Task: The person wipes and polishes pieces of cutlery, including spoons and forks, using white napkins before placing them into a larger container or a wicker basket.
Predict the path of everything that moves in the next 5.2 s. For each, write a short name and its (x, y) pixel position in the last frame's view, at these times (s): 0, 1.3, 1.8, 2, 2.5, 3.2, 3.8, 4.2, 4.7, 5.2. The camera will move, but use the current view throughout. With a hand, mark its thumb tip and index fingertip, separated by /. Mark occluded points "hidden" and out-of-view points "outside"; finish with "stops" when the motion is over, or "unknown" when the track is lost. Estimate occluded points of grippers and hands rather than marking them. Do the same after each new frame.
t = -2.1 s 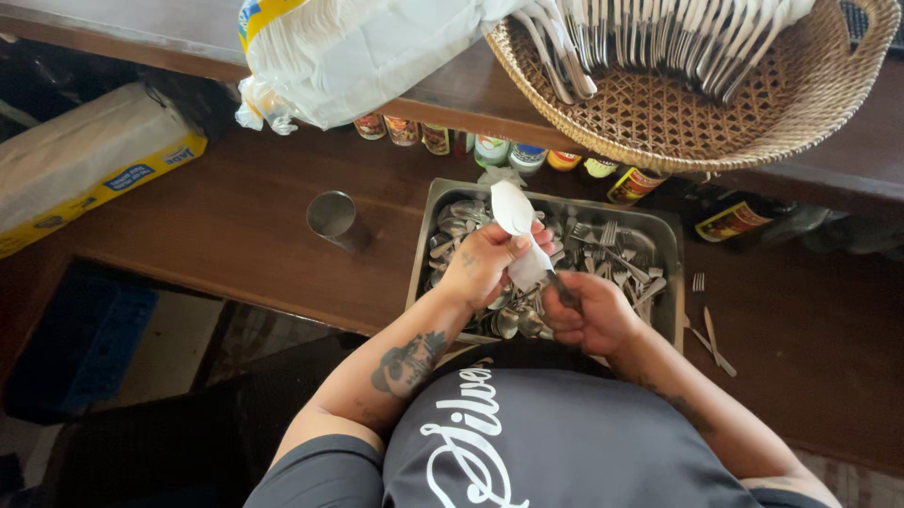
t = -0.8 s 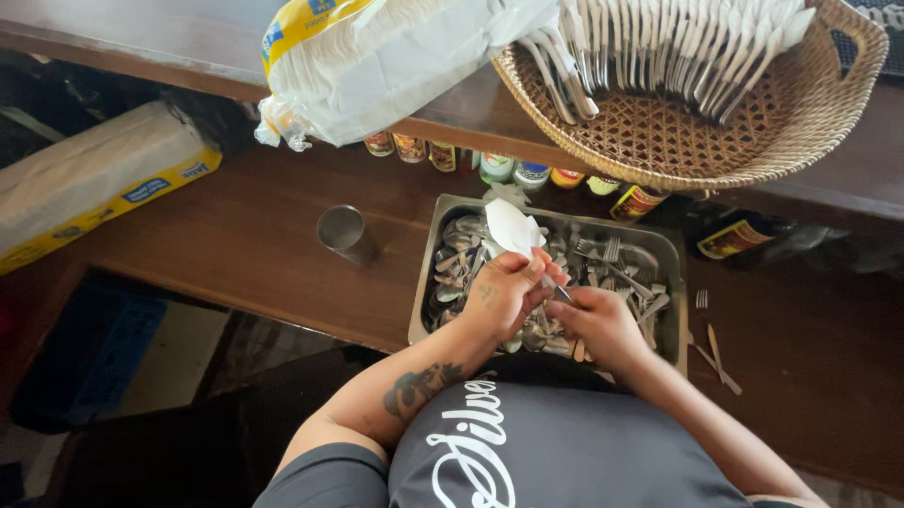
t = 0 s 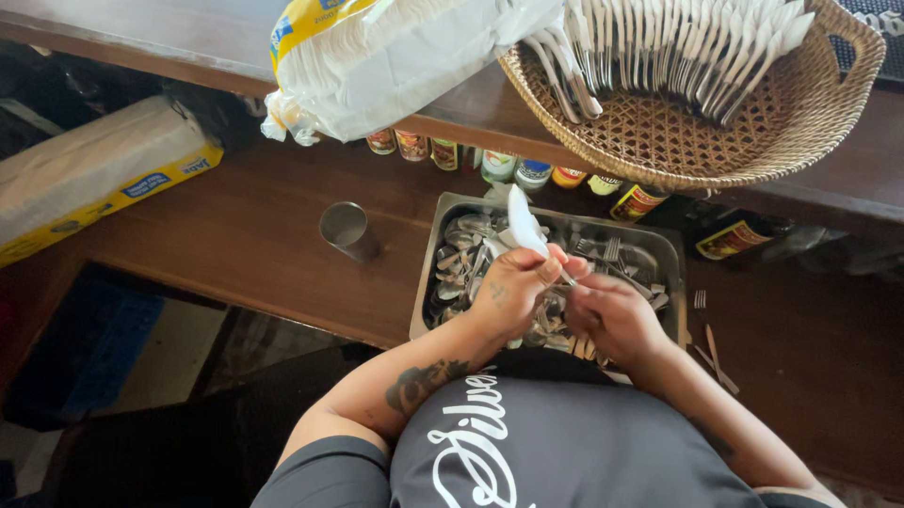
spoon wrapped in a white napkin: (537, 246) (608, 28) (585, 51) (596, 63) (574, 45) (580, 56) stops
left hand: (555, 263)/(563, 264) (483, 309)/(484, 278) (481, 309)/(479, 285) (480, 308)/(478, 287) (474, 310)/(473, 292) stops
right hand: (581, 288)/(582, 315) (653, 83)/(659, 65) (598, 83)/(619, 75) (628, 55)/(654, 43) (587, 80)/(578, 70) (580, 77)/(595, 76) (593, 75)/(599, 73) (596, 70)/(587, 74) (602, 83)/(585, 71) (610, 81)/(588, 72)

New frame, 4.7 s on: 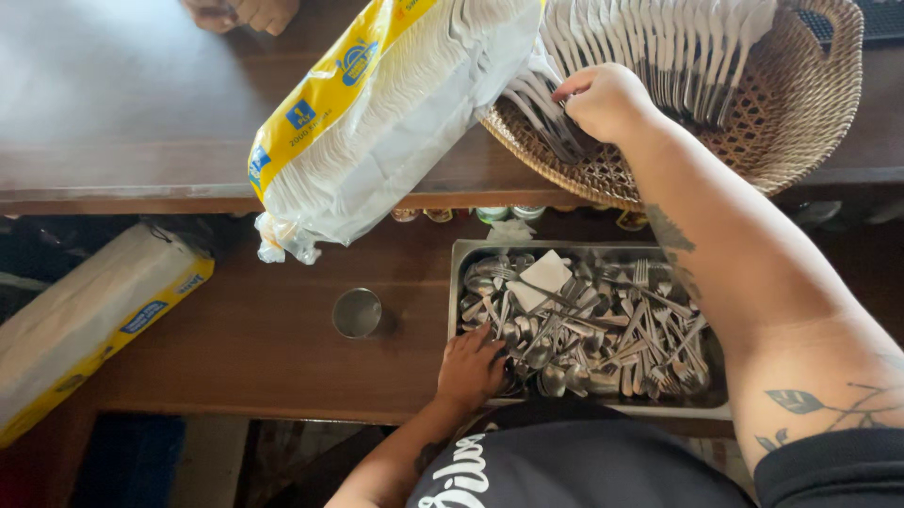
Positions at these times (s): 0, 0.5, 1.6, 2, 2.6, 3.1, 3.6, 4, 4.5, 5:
spoon wrapped in a white napkin: (545, 78) (549, 84) (545, 86) (549, 82) (552, 73) (565, 77) (581, 96) stops
left hand: (502, 362)/(500, 342) (503, 358)/(502, 339) (501, 360)/(500, 341) (501, 359)/(500, 341) (501, 357)/(500, 339) (501, 358)/(500, 341) (501, 358)/(500, 340) (489, 344)/(489, 336) (506, 349)/(498, 336) (510, 347)/(501, 333)
right hand: (581, 105)/(560, 96) (589, 102)/(563, 97) (562, 111)/(556, 95) (566, 109)/(558, 90) (568, 118)/(563, 86) (573, 112)/(584, 81) (653, 35)/(664, 36) (614, 268)/(614, 263) (550, 297)/(543, 285) (546, 294)/(538, 276)

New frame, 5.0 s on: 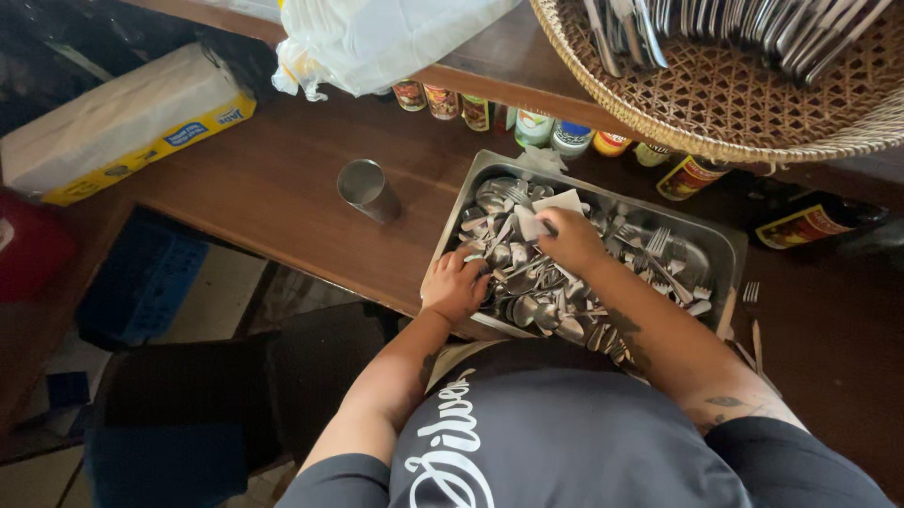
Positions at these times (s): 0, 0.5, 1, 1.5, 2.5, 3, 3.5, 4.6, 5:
white paper napkin: (551, 210) (551, 210) (551, 210) (540, 209) (541, 200) (535, 209) (535, 209) (530, 211) (540, 234)
left hand: (487, 278)/(483, 262) (487, 280)/(484, 268) (486, 280)/(483, 269) (484, 280)/(481, 269) (484, 275)/(479, 267) (483, 279)/(478, 269) (483, 278)/(479, 268) (483, 274)/(482, 258) (539, 254)/(517, 184)
right hand: (540, 237)/(538, 218) (538, 231)/(539, 226) (538, 227)/(540, 222) (546, 220)/(546, 217) (532, 224)/(534, 220) (534, 235)/(536, 219) (533, 226)/(535, 219) (546, 216)/(551, 206) (574, 223)/(576, 207)

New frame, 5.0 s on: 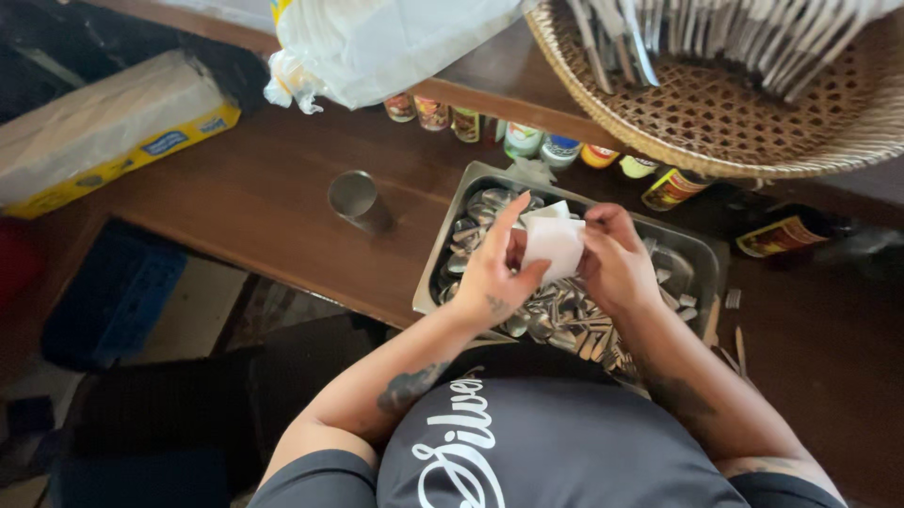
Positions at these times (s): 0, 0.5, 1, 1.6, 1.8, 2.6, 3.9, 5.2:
white paper napkin: (552, 247) (601, 271) (597, 296) (580, 302) (569, 271) (579, 284) (573, 288) (584, 281)
left hand: (547, 267)/(525, 198) (578, 302)/(551, 214) (567, 292)/(537, 209) (567, 293)/(583, 256) (502, 251)/(521, 211) (548, 254)/(580, 248) (556, 270)/(575, 242) (557, 265)/(579, 251)
right hand: (580, 236)/(581, 220) (598, 279)/(599, 258) (611, 287)/(613, 266) (594, 290)/(592, 268) (601, 277)/(591, 255) (604, 269)/(591, 256) (585, 276)/(586, 262) (596, 276)/(597, 265)

